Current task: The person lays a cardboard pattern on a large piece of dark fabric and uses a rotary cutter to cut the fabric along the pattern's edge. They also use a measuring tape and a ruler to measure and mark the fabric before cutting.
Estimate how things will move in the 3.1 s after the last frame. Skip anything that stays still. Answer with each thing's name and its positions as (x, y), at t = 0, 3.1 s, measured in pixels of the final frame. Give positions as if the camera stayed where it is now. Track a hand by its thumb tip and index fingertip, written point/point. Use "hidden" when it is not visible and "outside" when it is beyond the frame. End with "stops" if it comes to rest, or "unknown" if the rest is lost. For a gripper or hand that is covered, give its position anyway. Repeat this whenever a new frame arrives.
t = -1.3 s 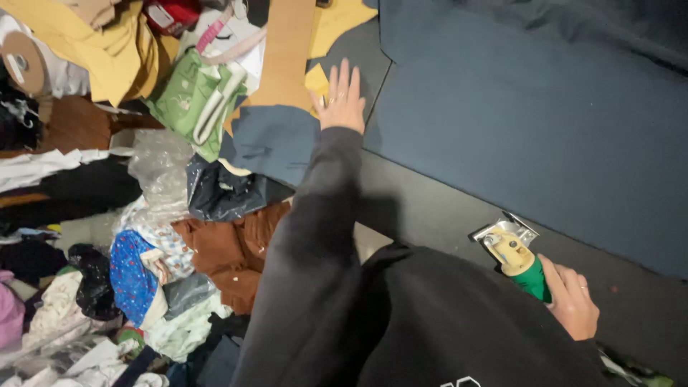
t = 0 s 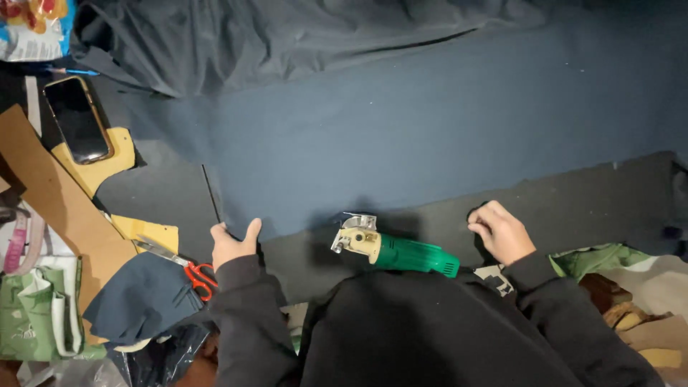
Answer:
left hand: (255, 219)/(224, 222) (214, 139)/(207, 136)

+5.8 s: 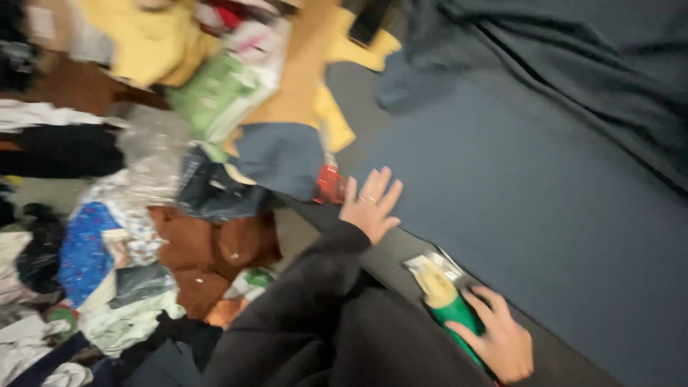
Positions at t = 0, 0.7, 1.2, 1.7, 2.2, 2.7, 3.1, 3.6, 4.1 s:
green and cream rotary cutter: (449, 304) (387, 284) stops
wide brown cardboard pattern: hidden outside outside (291, 74) (406, 123) (380, 64) outside outside outside
left hand: (395, 221)/(393, 181) (302, 46)/(301, 38) (299, 102)/(300, 109) (315, 180)/(321, 171) (166, 22)/outside (156, 28)/outside (109, 43)/(85, 11) (126, 35)/(103, 8) (151, 24)/(134, 14)

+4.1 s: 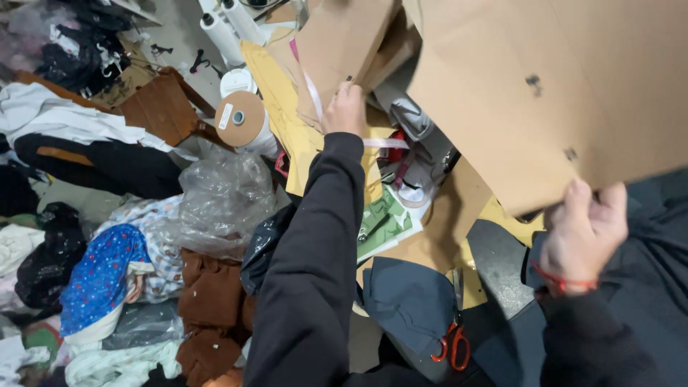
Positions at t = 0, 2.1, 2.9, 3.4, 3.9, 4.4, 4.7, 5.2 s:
large dark fabric: (640, 269) (640, 269) (640, 269) (640, 269) (640, 269) (640, 269) (640, 269) outside
wide brown cardboard pattern: (548, 86) (499, 62) stops
stack of brown cardboard patterns: (344, 48) outside stops
left hand: (370, 103)/(358, 89) (578, 367)/(562, 354) outside/(583, 375) (580, 380)/(577, 359) (525, 367)/(518, 336) (562, 366)/(549, 344) (653, 308)/(644, 269) (620, 262)/(603, 236)

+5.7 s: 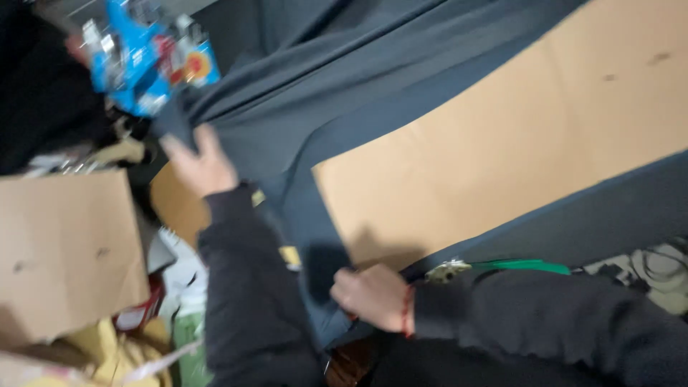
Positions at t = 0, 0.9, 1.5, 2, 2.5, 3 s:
large dark fabric: (376, 81) (566, 15) outside outside outside outside
long cardboard trouser pattern: (527, 140) (527, 140) (553, 142) (567, 135) (604, 146) (645, 140)
left hand: (202, 126)/(168, 123) (489, 164)/(496, 144) outside/(677, 179) outside/(684, 166) outside (561, 103)/(557, 92)
right hand: (348, 301)/(349, 296) outside outside outside outside outside

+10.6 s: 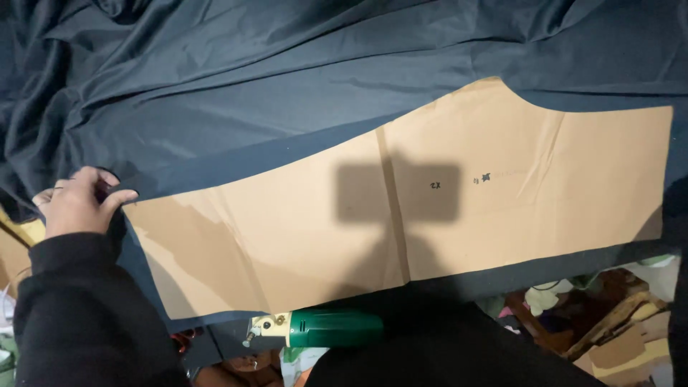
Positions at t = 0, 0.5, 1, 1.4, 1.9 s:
large dark fabric: (333, 91) (305, 122) (262, 198) stops
long cardboard trouser pattern: (409, 204) (409, 204) (409, 204) (391, 198) (388, 204)
left hand: (136, 194)/(109, 192) (55, 217)/(45, 219) (168, 283)/(141, 289) (177, 277)/(136, 278) (161, 296)/(152, 291)

